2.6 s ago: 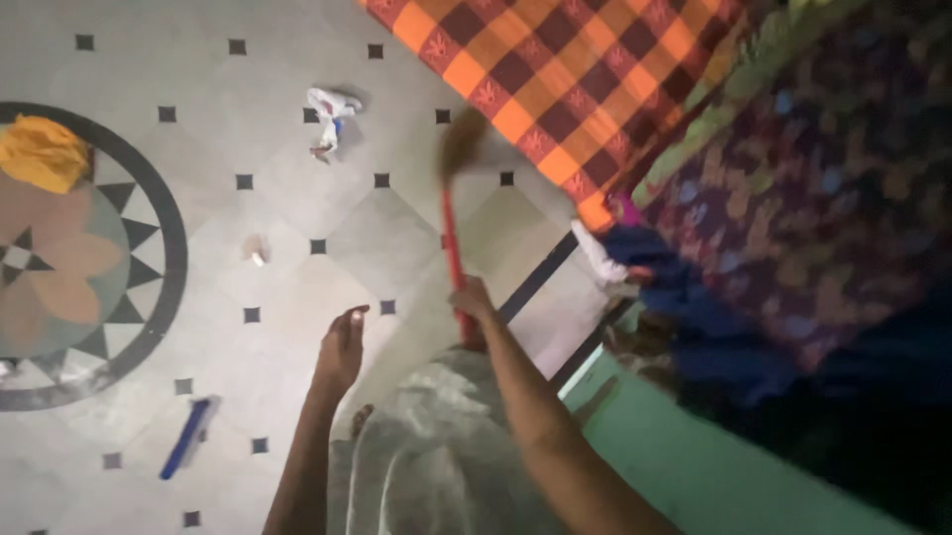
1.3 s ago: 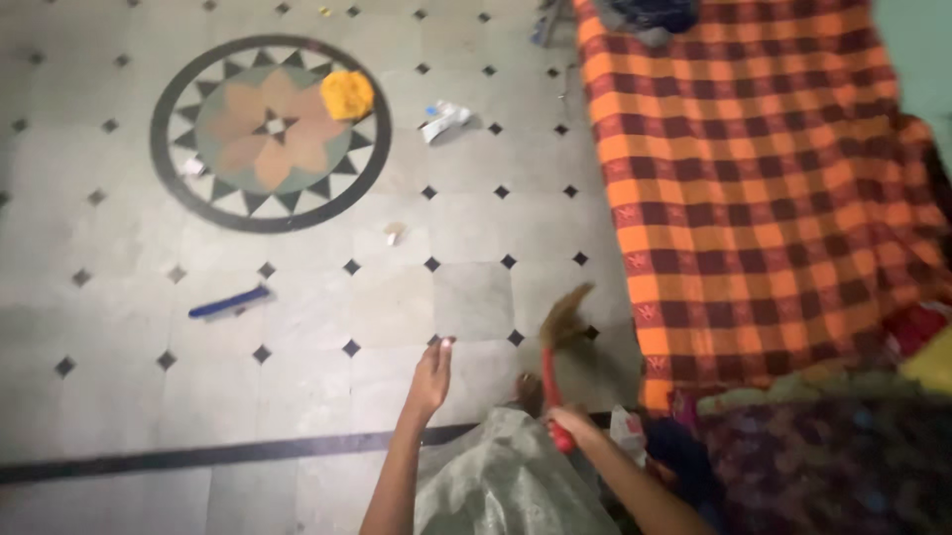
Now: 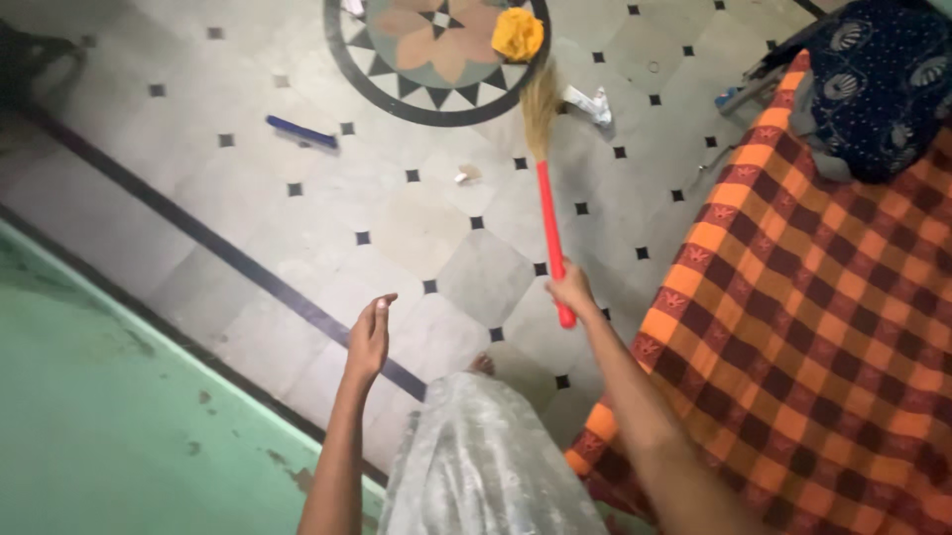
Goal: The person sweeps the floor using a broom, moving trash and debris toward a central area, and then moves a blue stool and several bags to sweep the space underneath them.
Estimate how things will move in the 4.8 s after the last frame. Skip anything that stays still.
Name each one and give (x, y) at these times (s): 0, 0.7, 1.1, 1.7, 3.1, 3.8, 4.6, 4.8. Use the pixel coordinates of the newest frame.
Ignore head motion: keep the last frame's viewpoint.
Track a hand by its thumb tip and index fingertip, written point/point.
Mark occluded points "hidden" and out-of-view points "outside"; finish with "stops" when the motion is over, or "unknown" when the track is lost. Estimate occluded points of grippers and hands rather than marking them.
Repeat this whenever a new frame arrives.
red-handled grass broom: (546, 193) (458, 380) (552, 212) (407, 347) (323, 201) (332, 114) (403, 31) (440, 4)
long dark blue box: (302, 132) (302, 132) (302, 132) (302, 132) (302, 132) outside outside outside
small white and brown scrap: (466, 175) (466, 175) (493, 147) (596, 63) stops
left hand: (380, 303)/(391, 300) (333, 359)/(338, 363) (369, 319)/(371, 333) (420, 270)/(394, 260) (268, 233)/(245, 231) (254, 174)/(233, 173) (247, 102)/(210, 96) (254, 47)/(217, 35)
right hand: (546, 282)/(549, 265) (545, 390)/(531, 371) (603, 273)/(607, 268) (495, 338)/(491, 334) (406, 235)/(408, 231) (404, 183)/(412, 185) (437, 78)/(443, 89) (450, 50)/(455, 64)

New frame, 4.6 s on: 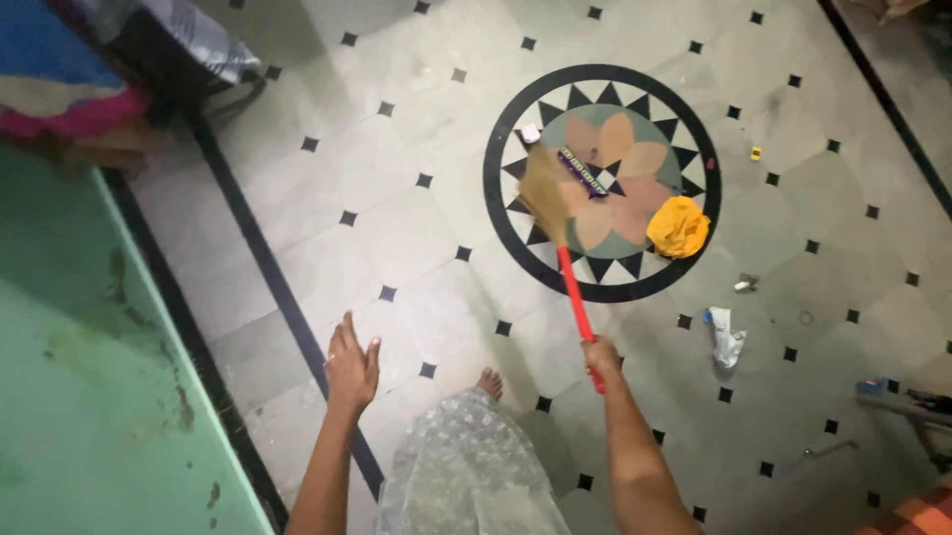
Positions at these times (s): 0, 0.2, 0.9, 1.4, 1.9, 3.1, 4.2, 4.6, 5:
red-handled grass broom: (565, 265) (617, 266) (349, 217) (594, 204) (425, 115) (616, 62) (728, 45) outside outside
long dark blue box: (582, 172) (639, 168) (743, 153) (757, 183) stops
small pale pink box: (530, 134) (530, 134) (530, 134) (627, 114) (782, 79) stops
left hand: (376, 338)/(344, 313) (408, 301)/(378, 270) (340, 232)/(311, 203) (311, 198)/(287, 174) (368, 117)/(345, 82) (498, 6)/outside outside outside outside
right hand: (577, 335)/(577, 344) (605, 321)/(603, 332) (412, 284)/(415, 282) (573, 253)/(569, 273) (456, 230)/(466, 224) (588, 149)/(585, 159) (686, 75)/(685, 92) (549, 26)/(550, 32) outside/(575, 0)

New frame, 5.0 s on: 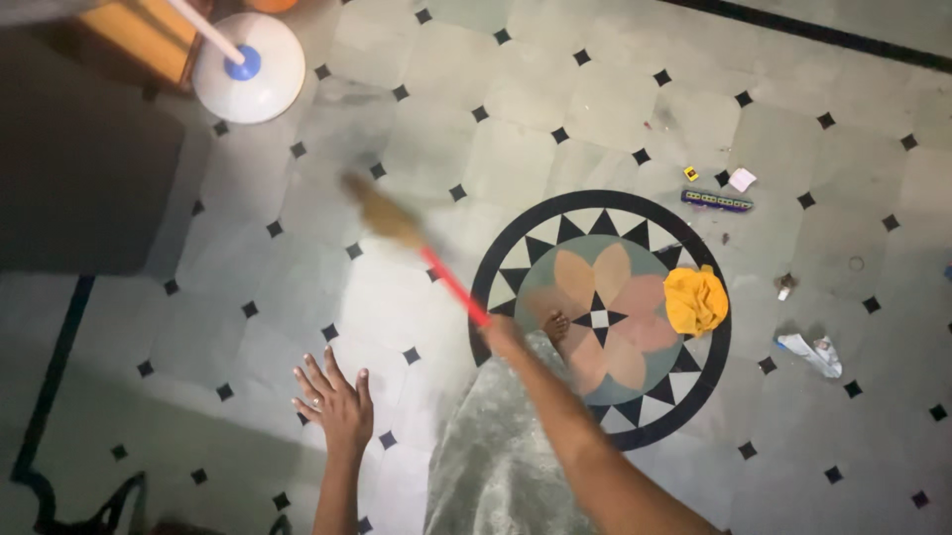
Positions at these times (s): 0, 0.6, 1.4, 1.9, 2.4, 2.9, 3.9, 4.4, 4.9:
red-handled grass broom: (430, 259) (762, 219) (765, 216) (559, 80) (572, 77) (673, 68) (845, 17) outside outside
long dark blue box: (717, 201) (717, 201) (765, 211) (846, 243) stops
tiny yellow and black piece: (690, 174) (690, 174) (798, 140) (838, 205) stops
left hand: (365, 372)/(327, 352) (568, 200)/(547, 162) (632, 112)/(628, 63) (611, 76)/(606, 30) (481, 46)/(464, 9) outside outside outside outside
right hand: (478, 326)/(482, 326) (733, 270)/(733, 278) (743, 297)/(741, 306) (569, 190)/(572, 186) (578, 160)/(580, 166) (649, 133)/(643, 153) (809, 88)/(811, 95) (772, 41)/(769, 48) outside/(856, 9)

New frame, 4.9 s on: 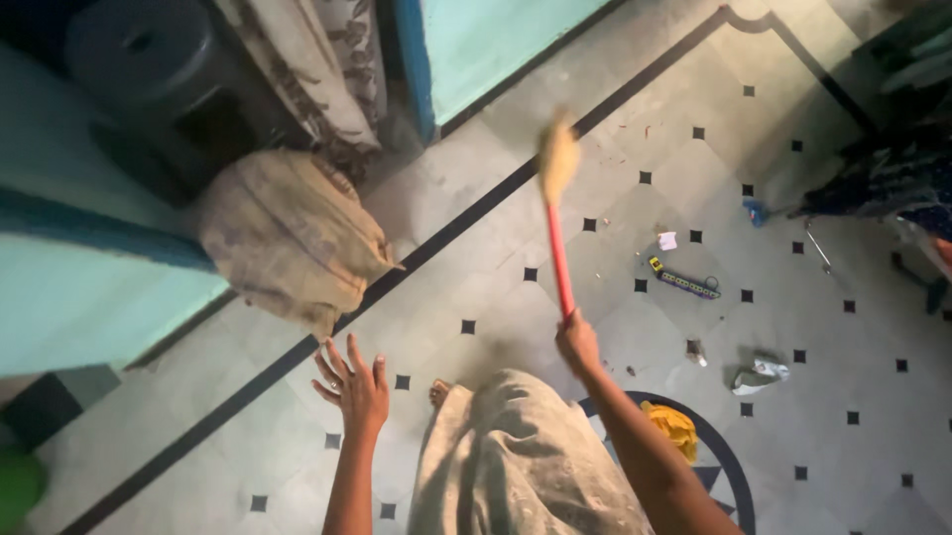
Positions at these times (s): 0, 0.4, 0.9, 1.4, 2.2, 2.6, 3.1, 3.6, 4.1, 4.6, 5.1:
red-handled grass broom: (555, 230) (476, 256) (627, 117) (606, 196) (614, 158) (668, 115) (607, 347) (492, 285) (589, 99) (468, 345) (583, 169)
left hand: (384, 360)/(352, 338) (419, 263)/(393, 233) (509, 170)/(490, 141) (596, 114)/(589, 79) (563, 47)/(578, 5) (604, 85)/(631, 53) (574, 156)/(604, 128) (545, 114)/(572, 86) (534, 43)/(559, 15) (546, 61)/(570, 34) (545, 51)/(570, 30)
right hand: (560, 319)/(570, 312) (543, 303)/(541, 287) (636, 192)/(640, 189) (668, 262)/(665, 253) (647, 228)/(650, 216) (619, 204)/(624, 210) (521, 383)/(527, 391) (453, 266)/(462, 268) (515, 147)/(532, 153) (432, 314)/(426, 324) (506, 186)/(517, 194)

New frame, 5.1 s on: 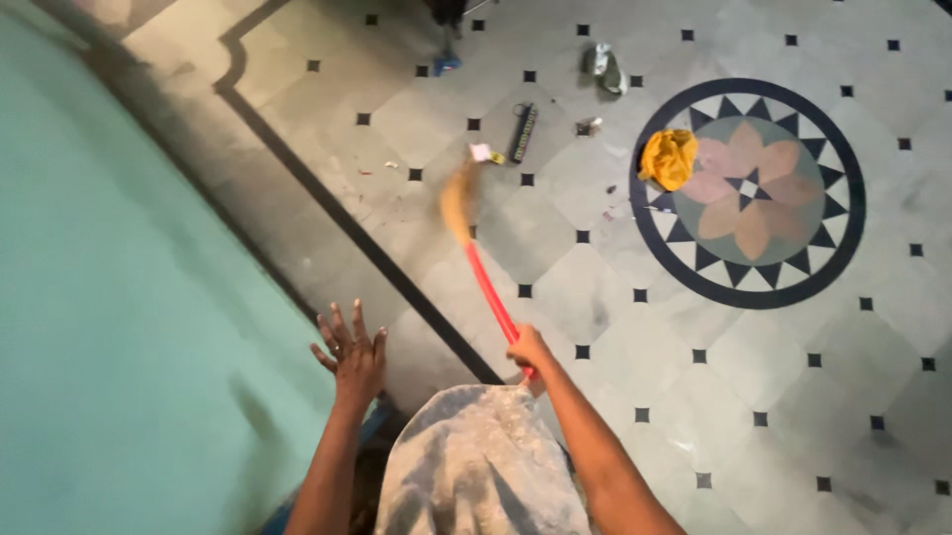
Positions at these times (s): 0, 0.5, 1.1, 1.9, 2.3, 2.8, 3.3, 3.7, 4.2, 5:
red-handled grass broom: (479, 270) (708, 274) (599, 240) (858, 254) (737, 209) (571, 151) (872, 147) (774, 151) (644, 104) (810, 72)
crumpled yellow cloth: (668, 159) (701, 144) (673, 148) (673, 148) (673, 148) (499, 98) (467, 94) (467, 94) (510, 58) outside
long dark blue box: (524, 132) (524, 132) (524, 132) (524, 132) (524, 132) (478, 86) (395, 113) stops
small white and brown scrap: (589, 126) (589, 126) (589, 126) (589, 126) (589, 126) (573, 17) (477, 72) stops
left hand: (385, 332)/(359, 305) (494, 280)/(474, 247) (513, 265)/(492, 234) (613, 198)/(606, 160) (608, 159)/(601, 124) (633, 136)/(625, 102) (655, 116)/(644, 83) (641, 109)/(626, 77) (726, 75)/(710, 44) (705, 80)/(685, 50)
right hand: (506, 352)/(509, 337) (692, 381)/(715, 351) (603, 331)/(609, 317) (820, 344)/(841, 326) (729, 284)/(731, 281) (638, 228)/(626, 203) (874, 269)/(890, 245) (766, 227)/(764, 215) (736, 179)/(719, 154) (817, 144)/(820, 133)

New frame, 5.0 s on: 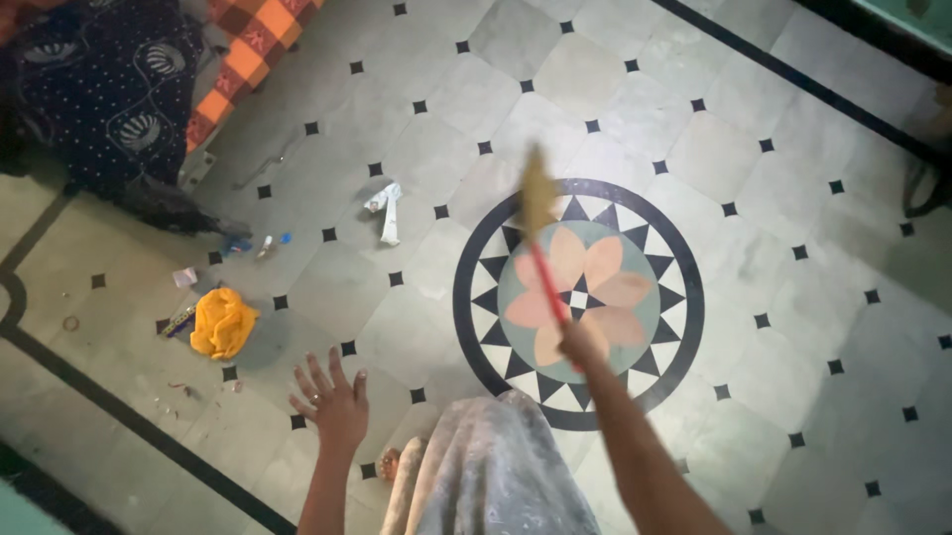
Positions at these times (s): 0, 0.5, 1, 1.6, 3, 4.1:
red-handled grass broom: (538, 260) (381, 323) (676, 179) (448, 200) (460, 108) outside
crumpled white tube wrapper: (385, 210) (287, 247) (294, 262) stops
left hand: (364, 375)/(334, 350) (388, 325)/(361, 297) (411, 240)/(383, 209) (440, 191)/(408, 164) (474, 67)/(445, 47) outside
right hand: (557, 342)/(560, 326) (504, 353)/(485, 336) (675, 267)/(690, 253) (531, 255)/(521, 245) (547, 137)/(531, 130) (629, 59)/(633, 56)

